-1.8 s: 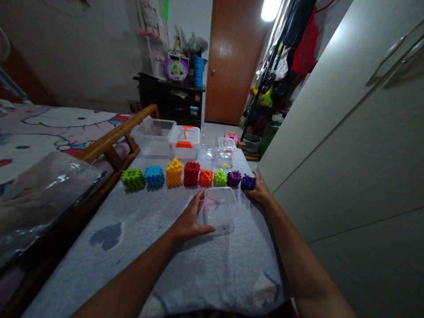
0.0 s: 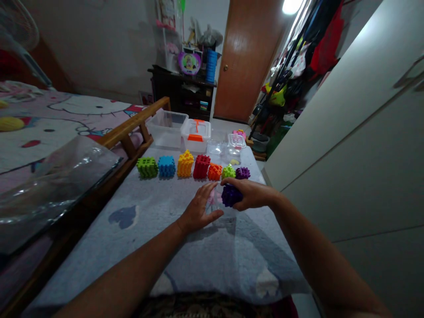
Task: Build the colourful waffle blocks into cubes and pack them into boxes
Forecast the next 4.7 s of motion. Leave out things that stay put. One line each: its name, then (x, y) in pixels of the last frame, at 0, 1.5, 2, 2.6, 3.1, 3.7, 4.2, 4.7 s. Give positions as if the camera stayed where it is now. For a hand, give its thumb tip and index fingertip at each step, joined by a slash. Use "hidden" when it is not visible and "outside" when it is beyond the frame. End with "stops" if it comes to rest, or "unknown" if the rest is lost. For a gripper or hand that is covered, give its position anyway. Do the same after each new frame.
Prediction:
small clear plastic tub: (233, 201) (233, 201) (233, 201) (233, 201) (233, 201) (232, 200) (251, 195) (267, 194)
indigo waffle block stack: (231, 195) (225, 200) (224, 201) (226, 203) (227, 202) (231, 202) (250, 197) (267, 193)
left hand: (223, 212)/(219, 184) (223, 212)/(219, 184) (222, 213)/(219, 184) (222, 213)/(218, 185) (222, 212)/(219, 184) (223, 214)/(217, 184) (220, 211)/(220, 189) (215, 206)/(218, 189)
right hand: (236, 207)/(221, 186) (232, 208)/(221, 198) (219, 202)/(220, 199) (224, 205)/(224, 204) (230, 201)/(226, 202) (247, 218)/(240, 207) (264, 208)/(260, 208) (281, 203)/(275, 201)

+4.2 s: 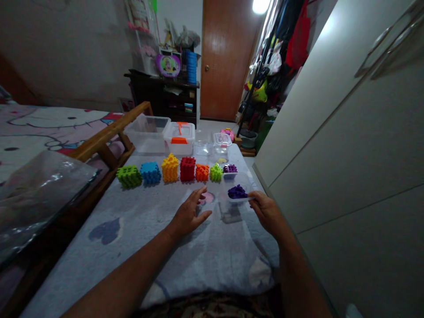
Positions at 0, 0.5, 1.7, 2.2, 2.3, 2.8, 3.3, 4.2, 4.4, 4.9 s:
small clear plastic tub: (236, 191) (253, 188) (250, 183) stops
indigo waffle block stack: (237, 193) (254, 187) stops
clear box with pink latches: (222, 144) (222, 144) (222, 144) (222, 141) (223, 140) (231, 132) (211, 165) (199, 209) stops
clear lid with handle: (222, 139) (222, 139) (222, 139) (222, 136) (223, 135) (232, 127) (213, 157) (198, 202) stops
left hand: (209, 211)/(207, 189) (204, 206)/(205, 190) (226, 148)/(225, 145) (226, 139)/(225, 141) (226, 139)/(225, 141) (226, 139)/(223, 136) (200, 162)/(192, 157) (181, 198)/(183, 194) stops
right hand: (251, 201)/(247, 202) (267, 195)/(262, 194) (232, 150)/(226, 144) (231, 149)/(225, 143) (231, 150)/(225, 145) (236, 145)/(230, 138) (218, 192)/(208, 171) (216, 192)/(214, 193) (217, 192)/(214, 199) (218, 192)/(215, 201)

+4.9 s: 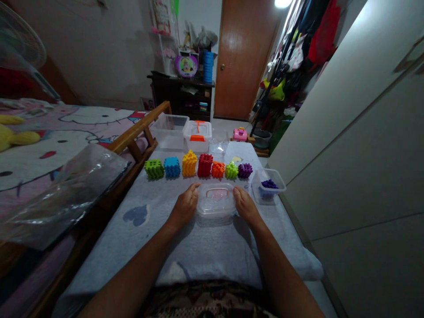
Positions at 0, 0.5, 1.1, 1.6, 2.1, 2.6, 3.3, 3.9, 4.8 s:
small clear plastic tub: (268, 184) (268, 184) (270, 184) (269, 182) (270, 167) (262, 155) (255, 154) stops
indigo waffle block stack: (269, 185) (269, 185) (269, 186) (269, 185) (272, 170) (262, 158) (255, 157) stops
clear lid with handle: (216, 198) (216, 198) (217, 198) (217, 198) (217, 198) (217, 198) (219, 196) (210, 184) (178, 191)
left hand: (199, 191)/(203, 186) (197, 192)/(202, 189) (206, 201)/(207, 189) (206, 201)/(207, 193) (207, 199)/(208, 192) (209, 199)/(210, 192) (214, 189)/(213, 191) (198, 176)/(198, 177) (175, 184)/(174, 185)
right hand: (235, 189)/(231, 197) (235, 191)/(231, 200) (262, 195)/(272, 196) (257, 187)/(292, 182) (260, 173)/(289, 165) (253, 161)/(275, 152) (248, 159)/(265, 151) (255, 166)/(256, 157) (245, 177)/(240, 161)

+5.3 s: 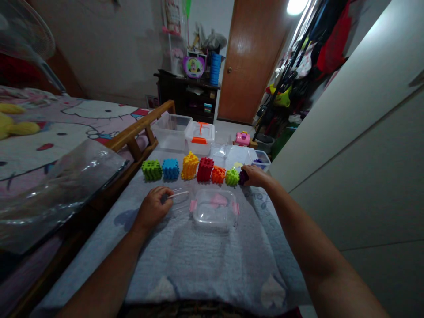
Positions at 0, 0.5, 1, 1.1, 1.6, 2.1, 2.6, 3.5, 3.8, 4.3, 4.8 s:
clear box with pink latches: (215, 209) (215, 209) (215, 209) (215, 209) (215, 209) (215, 209) (215, 209) (221, 212) stops
purple waffle block stack: (244, 176) (244, 175) (230, 189) (222, 198) (214, 206) (211, 211) (213, 210) (218, 209) (221, 212) (221, 216) (224, 217)
left hand: (170, 199)/(172, 197) (185, 203)/(185, 191) (216, 222)/(212, 193) (216, 226)/(212, 193) (215, 225)/(210, 192) (214, 225)/(211, 195) (209, 221)/(211, 199) (202, 221)/(209, 220) (196, 218)/(208, 216) (196, 204)/(206, 206) (197, 206)/(211, 196)
right hand: (245, 184)/(241, 171) (246, 183)/(242, 172) (231, 202)/(221, 184) (224, 212)/(214, 194) (216, 215)/(210, 202) (212, 215)/(210, 211) (214, 217)/(210, 211) (222, 219)/(212, 205) (225, 204)/(216, 202) (224, 215)/(218, 218) (248, 181)/(244, 177)

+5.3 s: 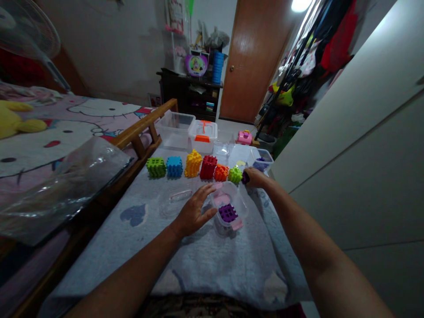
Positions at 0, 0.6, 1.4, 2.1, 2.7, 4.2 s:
purple waffle block stack: (246, 178) (224, 195) (220, 202) (221, 202) (222, 200) (216, 202)
left hand: (216, 209)/(217, 190) (218, 211)/(215, 187) (217, 211)/(216, 187) (218, 211)/(216, 188) (197, 201)/(193, 178) (185, 205)/(180, 197)
right hand: (248, 185)/(244, 177) (229, 202)/(216, 190) (222, 201)/(216, 193) (229, 202)/(223, 198) (239, 205)/(241, 186) (237, 212)/(240, 187)

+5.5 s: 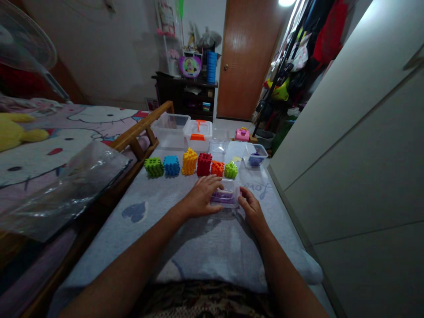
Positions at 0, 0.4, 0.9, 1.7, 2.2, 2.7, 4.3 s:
clear box with pink latches: (222, 197) (220, 197) (220, 197) (219, 196) (219, 196) (219, 196) (265, 175)
clear lid with handle: (222, 189) (220, 190) (220, 190) (219, 190) (219, 190) (219, 190) (266, 170)
purple waffle block stack: (228, 198) (226, 197) (226, 197) (225, 197) (225, 197) (225, 197) (267, 179)
purple waffle block stack: (217, 197) (212, 196) (212, 196) (211, 195) (211, 195) (212, 195) (261, 172)
left hand: (221, 209)/(224, 191) (200, 184)/(194, 176) (204, 188)/(205, 187) (200, 188)/(199, 175) (202, 188)/(201, 173) (201, 190)/(202, 173) (212, 194)/(211, 180)
right hand: (239, 197)/(236, 188) (238, 196)/(239, 187) (239, 196)/(235, 195) (235, 198)/(237, 185) (235, 198)/(235, 184) (235, 198)/(234, 184) (275, 179)/(279, 184)

